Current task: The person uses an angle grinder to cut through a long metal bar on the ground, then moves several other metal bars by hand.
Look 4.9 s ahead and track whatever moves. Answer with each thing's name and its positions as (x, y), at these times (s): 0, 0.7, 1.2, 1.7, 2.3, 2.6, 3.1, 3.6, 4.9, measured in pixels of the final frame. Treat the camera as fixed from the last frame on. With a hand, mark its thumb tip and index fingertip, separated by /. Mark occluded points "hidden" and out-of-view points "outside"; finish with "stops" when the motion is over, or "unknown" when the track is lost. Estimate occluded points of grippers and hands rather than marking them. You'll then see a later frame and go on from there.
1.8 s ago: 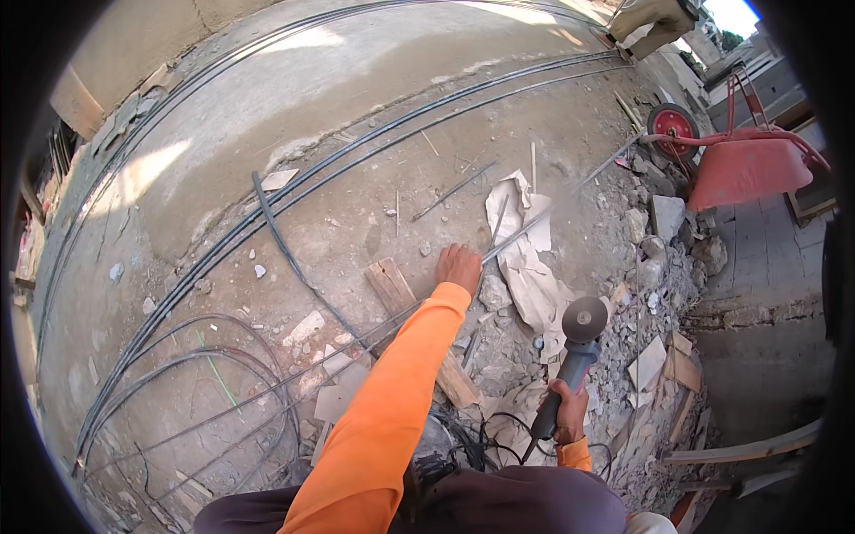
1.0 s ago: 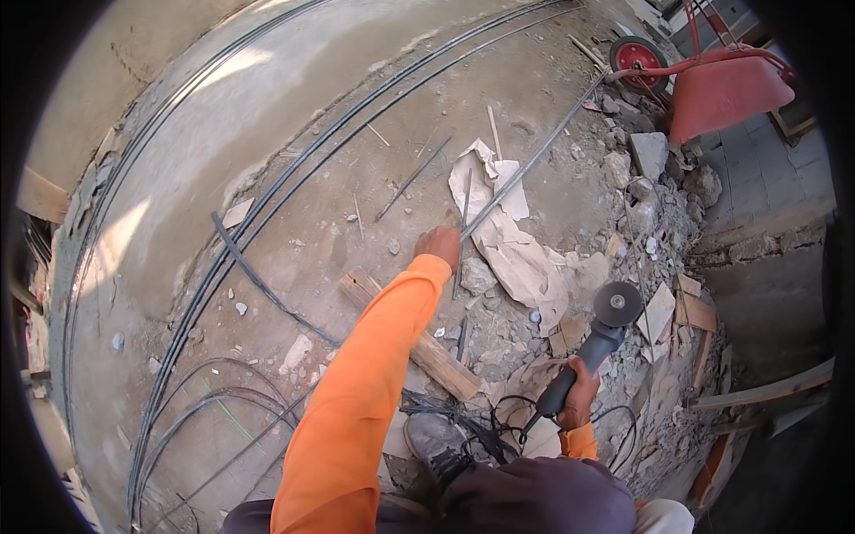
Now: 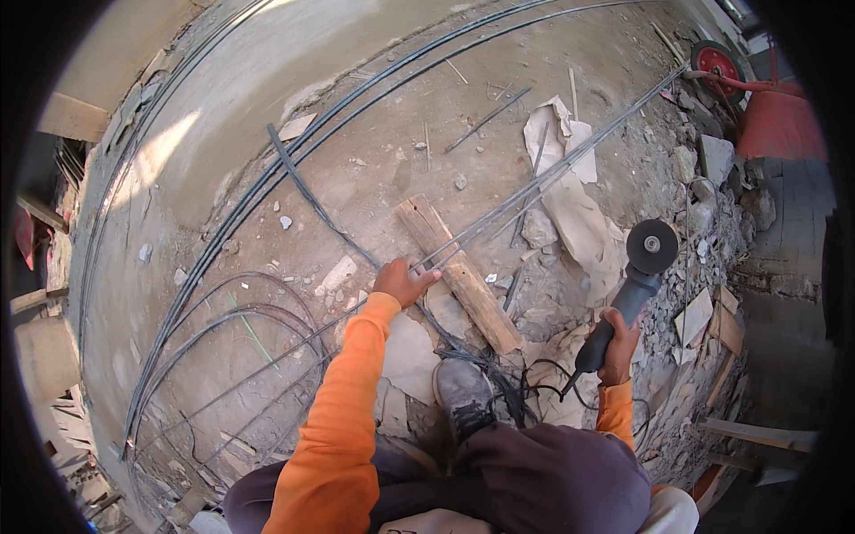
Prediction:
gray corded angle grinder: (633, 291) (586, 254) (544, 246) (539, 236) (547, 256) (548, 254) (546, 255) (538, 252) (549, 253)
long thin metal bar: (409, 287) (400, 279) (404, 276) (420, 295) (427, 303) (427, 302) (428, 300) (430, 301) (329, 362)
long thin metal bar: (403, 276) (373, 243) (368, 262) stops
left hand: (439, 274)/(418, 276) (397, 230)/(391, 242) (420, 271)/(411, 260) (433, 282)/(435, 282) (437, 290)/(442, 292) (438, 289)/(443, 292) (439, 288)/(442, 291) (438, 290)/(442, 293) (554, 505)/(557, 482)
right hand: (613, 311)/(617, 307) (577, 289)/(580, 268) (550, 284)/(555, 257) (551, 273)/(554, 247) (563, 294)/(565, 265) (563, 291)/(566, 263) stops

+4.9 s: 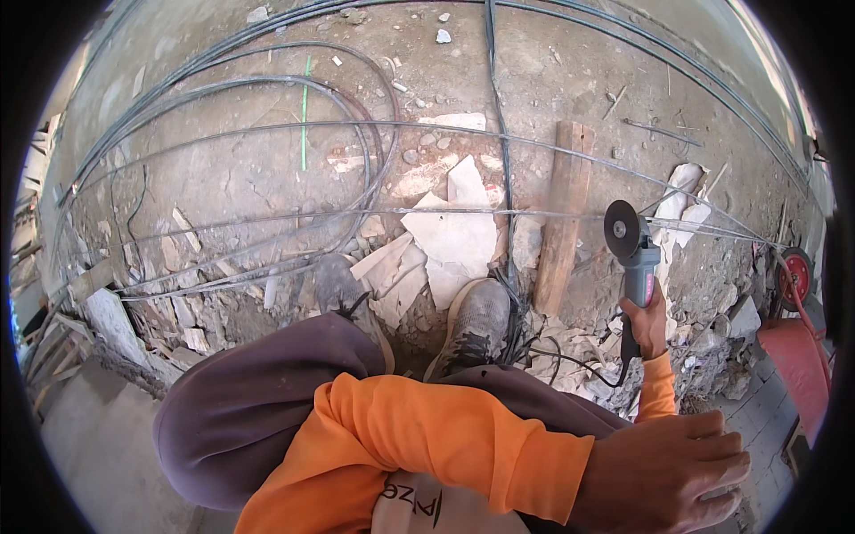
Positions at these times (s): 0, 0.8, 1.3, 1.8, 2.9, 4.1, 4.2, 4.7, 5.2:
left hand: (731, 477)/(755, 455) (517, 214)/(502, 218) stops

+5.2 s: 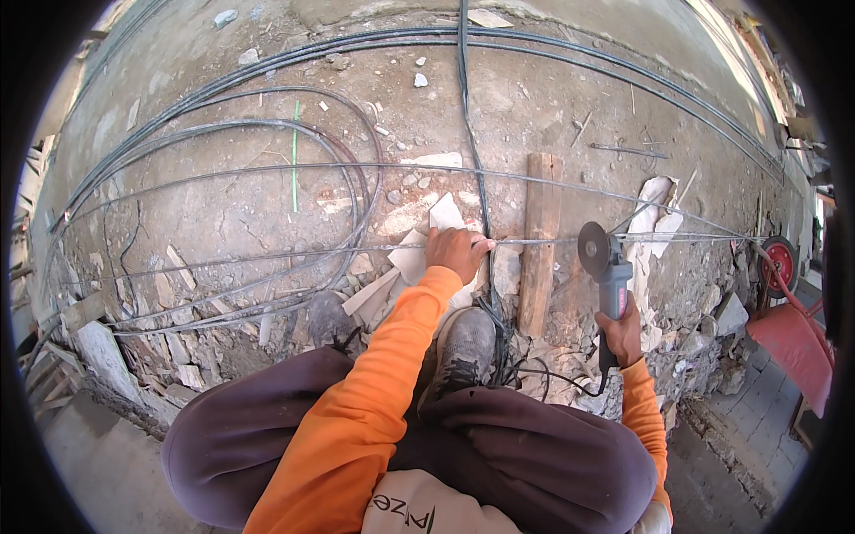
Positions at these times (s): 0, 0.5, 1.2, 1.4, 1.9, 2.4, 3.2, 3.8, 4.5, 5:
gray corded angle grinder: (611, 284) (610, 282) (609, 285) (612, 282) (612, 283) (610, 284) (611, 283) (615, 299) (626, 251) (621, 252)
long thin metal bar: (458, 244) (458, 244) (457, 244) (458, 244) (457, 244) (456, 244) (457, 243) (453, 245) (472, 261) (472, 261)
long thin metal bar: (466, 171) (466, 171) (466, 171) (466, 171) (466, 171) (466, 171) (466, 171) (466, 171) (471, 171) (475, 188)
left hand: (495, 243)/(483, 252) (494, 243)/(482, 252) (494, 243)/(483, 251) (495, 243)/(482, 250) (495, 244)/(483, 251) (493, 245)/(484, 252) (495, 244)/(483, 251) (493, 247)/(481, 253) (496, 183)/(487, 173) (501, 191)/(498, 193)
right hand: (604, 314)/(615, 300) (603, 312)/(615, 297) (604, 318)/(614, 299) (605, 313)/(616, 297) (605, 314)/(616, 297) (605, 316)/(616, 295) (603, 315)/(616, 294) (606, 332)/(614, 315) (615, 285)/(626, 264) (610, 286)/(621, 267)

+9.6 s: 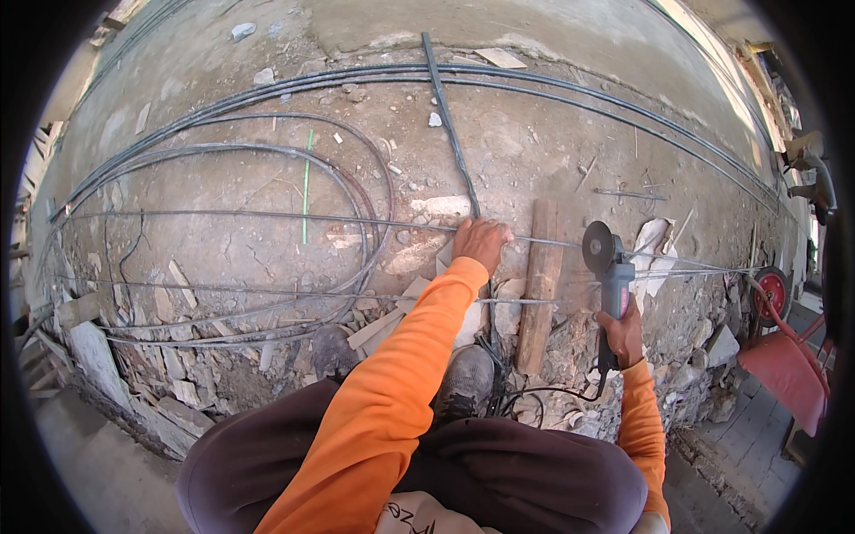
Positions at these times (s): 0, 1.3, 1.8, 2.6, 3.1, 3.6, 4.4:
gray corded angle grinder: (612, 284) (611, 287) (611, 290) (610, 292) (612, 290) (611, 292) (637, 322)
right hand: (604, 314)/(615, 299) (602, 318)/(613, 302) (603, 319)/(615, 306) (603, 324)/(615, 309) (602, 320)/(615, 304) (602, 322)/(614, 305) (620, 346)/(624, 336)

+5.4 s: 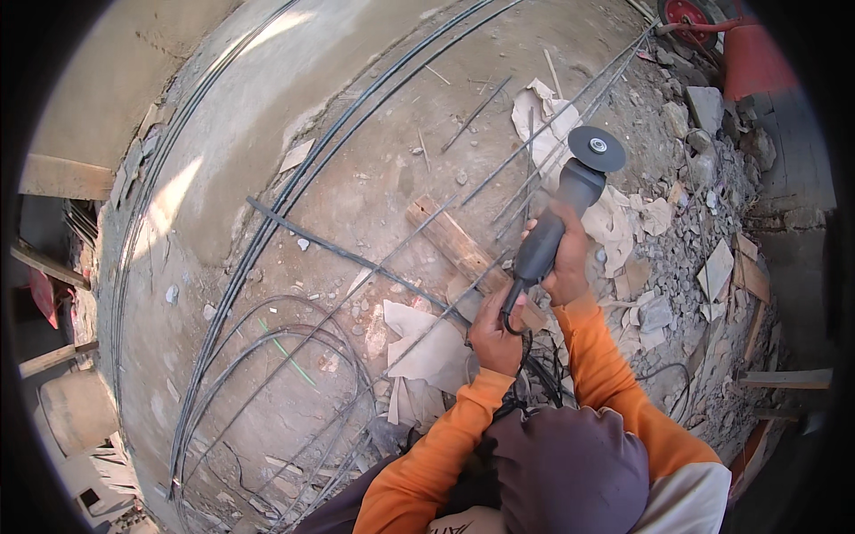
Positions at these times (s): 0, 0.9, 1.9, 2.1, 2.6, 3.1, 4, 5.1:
gray corded angle grinder: (564, 208) (607, 227) (644, 255) (641, 264) stops
long thin metal bar: (444, 315) (444, 315) (444, 315) (444, 315) (444, 315) (410, 349) (402, 364) (407, 291)
long thin metal bar: (393, 251) (393, 251) (393, 251) (393, 251) (393, 251) (393, 251) (400, 307) (400, 269)
left hand: (525, 297)/(516, 288) (519, 332)/(522, 318) (353, 420)/(353, 413) (349, 415)/(349, 407) (350, 411)/(346, 404) (341, 422)/(327, 417) (324, 437)/(322, 427) (356, 361)/(356, 357)
right hand: (554, 205)/(548, 212) (598, 232)/(586, 237) (634, 263)/(635, 264) (634, 267)/(636, 270) (631, 279)/(642, 284) (404, 356)/(396, 345) (348, 349)/(349, 341) (432, 246)/(429, 247)

